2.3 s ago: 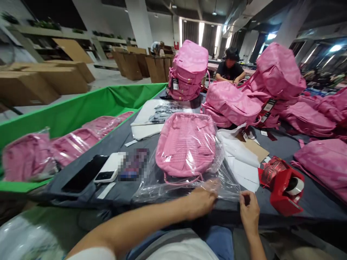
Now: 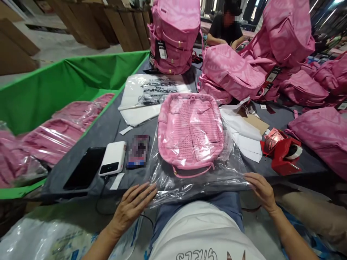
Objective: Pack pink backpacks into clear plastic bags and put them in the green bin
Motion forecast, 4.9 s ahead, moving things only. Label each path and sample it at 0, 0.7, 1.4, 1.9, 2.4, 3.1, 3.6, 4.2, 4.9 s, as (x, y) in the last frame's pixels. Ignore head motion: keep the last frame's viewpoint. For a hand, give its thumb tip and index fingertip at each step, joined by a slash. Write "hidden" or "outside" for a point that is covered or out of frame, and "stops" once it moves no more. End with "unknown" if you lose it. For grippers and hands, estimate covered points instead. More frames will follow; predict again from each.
pink backpack in clear plastic bag: (191, 135) (191, 131) (196, 129) (194, 129) (191, 128) stops
left hand: (146, 197)/(153, 191) (166, 167)/(162, 157) (191, 157)/(188, 163) (193, 156)/(185, 165) (195, 158)/(184, 166) (195, 159)/(184, 166) (192, 155)/(185, 164) (192, 158)/(189, 163) (170, 160)/(170, 161)
right hand: (249, 181)/(245, 179) (245, 152)/(241, 156) (248, 153)/(245, 157) (272, 153)/(271, 156) (294, 159)/(293, 167) (285, 167)/(290, 179) (207, 157)/(213, 154) (207, 169)/(201, 157) (283, 155)/(281, 156)

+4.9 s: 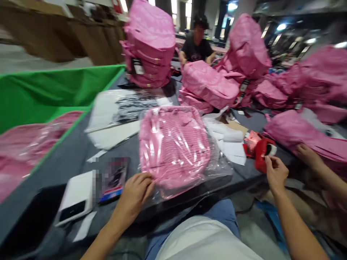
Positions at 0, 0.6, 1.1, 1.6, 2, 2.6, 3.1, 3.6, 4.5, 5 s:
pink backpack in clear plastic bag: (175, 147) (175, 148) (174, 148) (182, 143) (180, 144) (184, 145) (189, 148) outside stops
pink backpack: (209, 84) (209, 84) (209, 84) (209, 84) (209, 84) (209, 84) (209, 84) (209, 84) (208, 81) (201, 113)
translucent white tissue sheet: hidden hidden hidden hidden hidden hidden hidden hidden (215, 121) (230, 151)
right hand: (263, 156)/(262, 157) (275, 159)/(275, 165) (235, 164)/(239, 170) (164, 179)/(166, 170) (159, 192)/(164, 182) (207, 175)/(212, 156) unknown

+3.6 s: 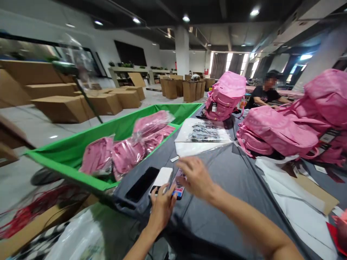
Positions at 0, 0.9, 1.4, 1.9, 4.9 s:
pink backpack: (279, 131) (275, 127) (266, 157) (246, 222) (238, 203)
translucent white tissue sheet: hidden (277, 169) (302, 221) outside outside
right hand: (177, 174)/(173, 164) (279, 138)/(278, 139) unknown

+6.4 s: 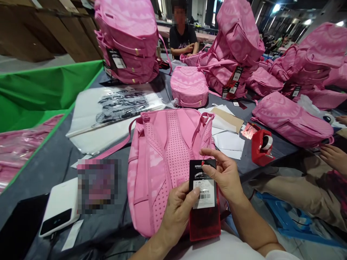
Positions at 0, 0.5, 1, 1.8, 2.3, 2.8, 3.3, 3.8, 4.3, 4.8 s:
black and red barcode tag: (204, 199) (202, 201) (199, 202) (199, 206) stops
left hand: (201, 187)/(207, 188) (200, 188)/(206, 192) (198, 188)/(205, 193) (200, 191)/(207, 196) (199, 190)/(208, 191) (199, 191)/(209, 193) (199, 191)/(208, 190) (200, 190)/(209, 193) stops

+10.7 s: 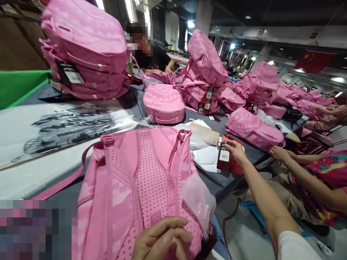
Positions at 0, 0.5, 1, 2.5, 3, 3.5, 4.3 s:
pink backpack: (142, 195) (142, 195) (151, 193) (155, 182) (147, 188) (145, 201) (152, 183)
black and red barcode tag: (224, 154) (217, 156) (216, 157) hidden (219, 154) (219, 154) hidden
right hand: (221, 143)/(223, 142) (215, 141)/(213, 131) (211, 156)/(207, 151) (81, 177)/(95, 177) (47, 162)/(33, 158) unknown

